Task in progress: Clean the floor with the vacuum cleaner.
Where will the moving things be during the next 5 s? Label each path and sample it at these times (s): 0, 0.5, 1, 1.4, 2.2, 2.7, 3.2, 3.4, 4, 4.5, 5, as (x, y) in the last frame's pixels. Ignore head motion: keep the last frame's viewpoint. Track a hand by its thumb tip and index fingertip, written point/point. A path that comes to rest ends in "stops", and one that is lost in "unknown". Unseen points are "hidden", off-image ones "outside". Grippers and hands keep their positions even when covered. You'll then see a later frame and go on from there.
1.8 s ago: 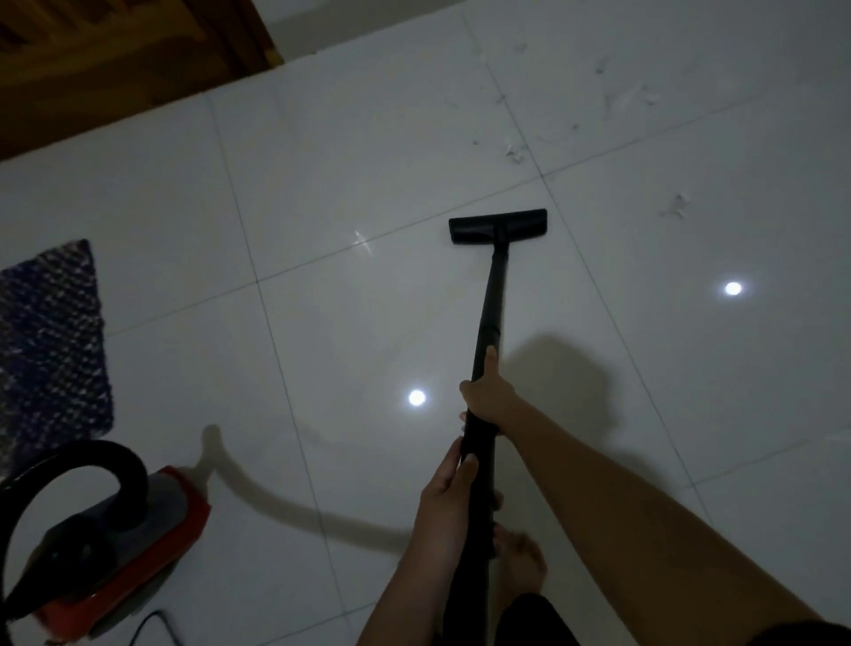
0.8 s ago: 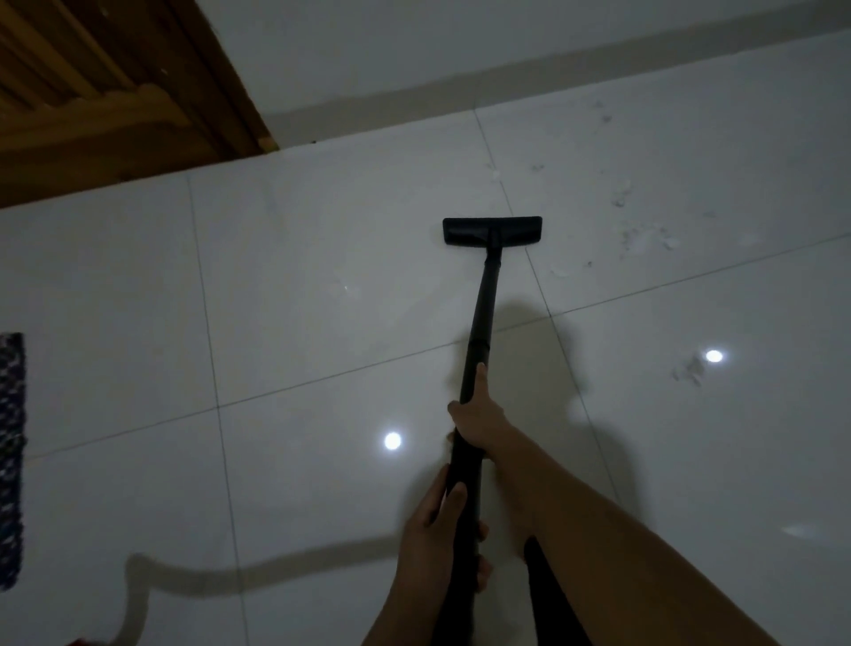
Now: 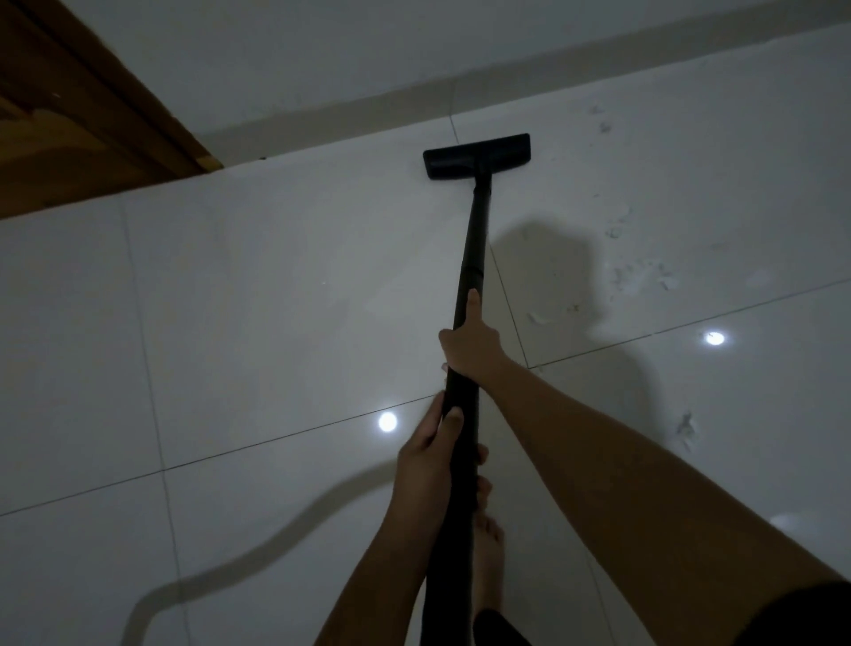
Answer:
black vacuum wand with hose and floor nozzle: (467, 326) (546, 285) (569, 246) (547, 239) (515, 394) (504, 595) outside outside outside outside outside
left hand: (465, 411)/(479, 390) (547, 350)/(557, 329) (568, 294)/(577, 288) (548, 285)/(561, 282) (513, 495)/(536, 477) outside outside outside outside outside outside
right hand: (446, 338)/(469, 292) (518, 296)/(554, 253) (546, 253)/(569, 221) (522, 245)/(542, 211) (494, 398)/(523, 346) (482, 559)/(512, 497) outside outside outside outside outside/(643, 643)

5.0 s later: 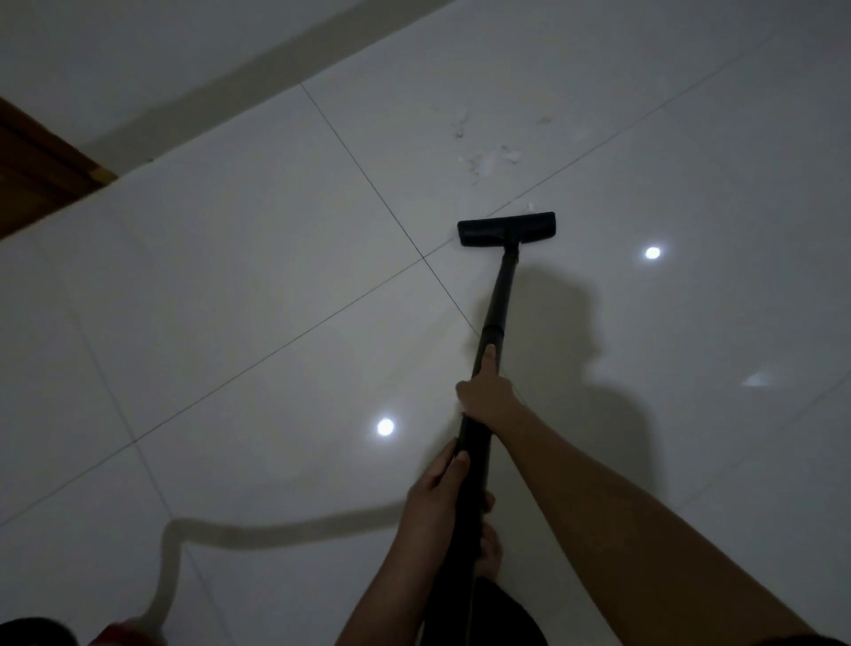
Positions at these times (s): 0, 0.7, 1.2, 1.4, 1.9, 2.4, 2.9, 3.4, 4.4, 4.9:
black vacuum wand with hose and floor nozzle: (484, 377) (443, 230) (454, 174) (452, 159) (442, 139) (482, 136) (511, 161) (508, 203) (339, 257) (321, 212)
left hand: (471, 454)/(489, 438) (431, 283)/(434, 275) (451, 214)/(458, 203) (450, 197)/(457, 184) (441, 171)/(449, 162) (475, 169)/(480, 145) (499, 187)/(511, 160) (488, 238)/(504, 216) (328, 314)/(328, 294) (336, 270)/(321, 264)
right hand: (467, 388)/(488, 347) (430, 252)/(445, 221) (440, 200)/(457, 167) (439, 188)/(457, 154) (430, 168)/(451, 136) (471, 167)/(489, 139) (496, 188)/(525, 162) (490, 227)/(522, 204) (337, 279)/(357, 245) (321, 236)/(339, 199)

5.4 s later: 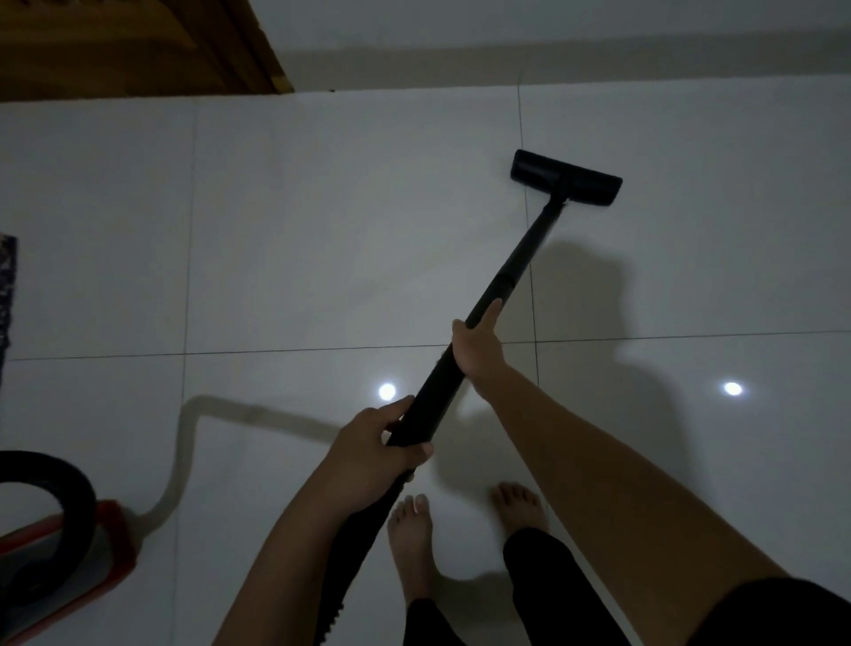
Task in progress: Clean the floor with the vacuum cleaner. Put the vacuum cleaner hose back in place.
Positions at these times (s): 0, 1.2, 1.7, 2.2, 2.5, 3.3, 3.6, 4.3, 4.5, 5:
black vacuum wand with hose and floor nozzle: (472, 333) (419, 357) (339, 384) (252, 457) (78, 554) outside outside outside outside outside
left hand: (435, 439)/(437, 390) (333, 401)/(339, 364) (233, 413)/(129, 457) (143, 473)/(9, 535) outside outside outside outside outside outside
right hand: (458, 322)/(499, 301) (382, 390)/(363, 352) (313, 402)/(302, 360) (255, 466)/(239, 425) (130, 545)/(84, 513) outside outside outside outside outside

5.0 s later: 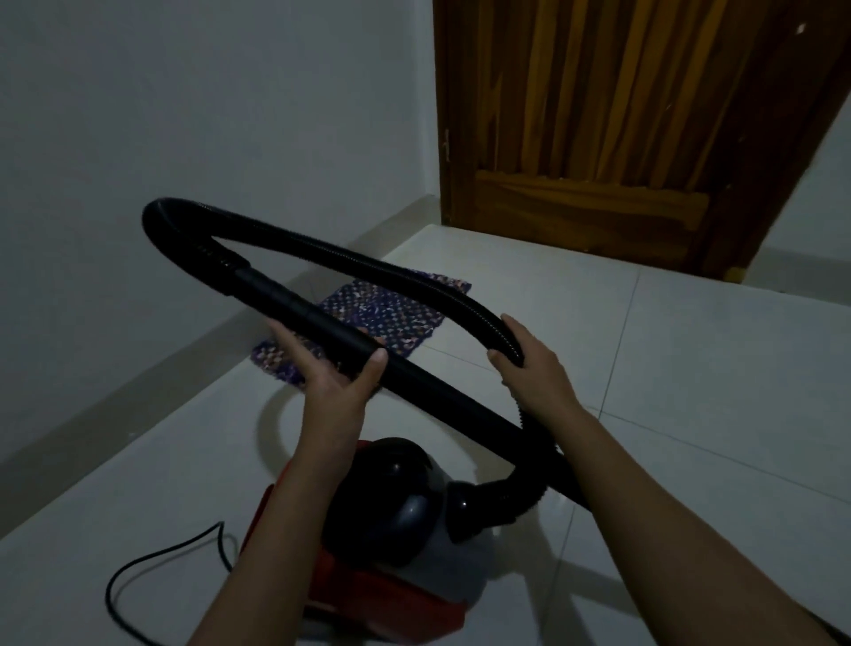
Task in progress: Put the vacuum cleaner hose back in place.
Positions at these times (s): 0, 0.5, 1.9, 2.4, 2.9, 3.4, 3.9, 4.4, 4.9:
black vacuum wand with hose and floor nozzle: (479, 424) (514, 387) (493, 366) (484, 362) (485, 361) (498, 368) (500, 367) (466, 342) (456, 204)
red and black vacuum cleaner body: (379, 541) (379, 541) (379, 541) (379, 541) (379, 541) (370, 538) (371, 538) (378, 520) (394, 426)
left hand: (391, 345)/(271, 299) (438, 307)/(322, 252) (268, 486)/(276, 483) (273, 493)/(271, 483) (278, 494)/(283, 495) (372, 468)/(381, 440) (378, 482)/(393, 441) (386, 465)/(393, 430) (378, 358)/(372, 336)
right hand: (490, 346)/(502, 311) (475, 398)/(532, 302) (469, 385)/(499, 299) (460, 381)/(485, 299) (454, 382)/(481, 294) (462, 387)/(495, 297) (462, 391)/(492, 301) (441, 362)/(453, 288) (430, 222)/(460, 131)

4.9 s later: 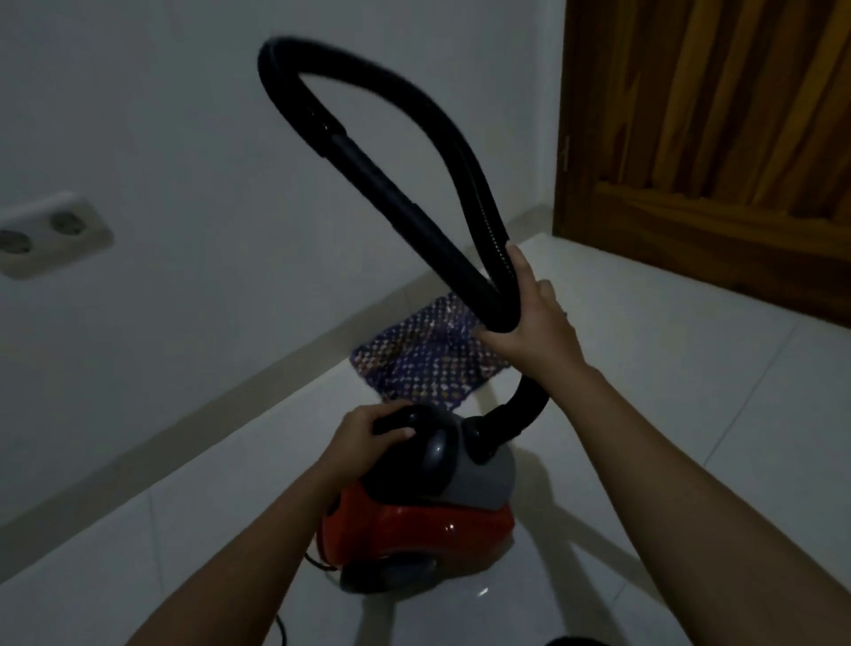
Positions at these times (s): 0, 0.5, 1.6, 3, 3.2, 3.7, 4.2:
black vacuum wand with hose and floor nozzle: (499, 310) (423, 107) (432, 101) (453, 193) (452, 191) (445, 188) (435, 197)
red and black vacuum cleaner body: (415, 499) (385, 344) (428, 243) (412, 312) stops
left hand: (413, 435)/(415, 408) (368, 277)/(369, 263) (400, 225)/(395, 210) (412, 268)/(398, 268) (416, 267)/(404, 266) stops
right hand: (470, 326)/(512, 238) (389, 117)/(434, 15) (413, 106)/(433, 57) (439, 193)/(454, 169) (441, 193)/(449, 171) (435, 187)/(443, 158) (431, 192)/(434, 169)

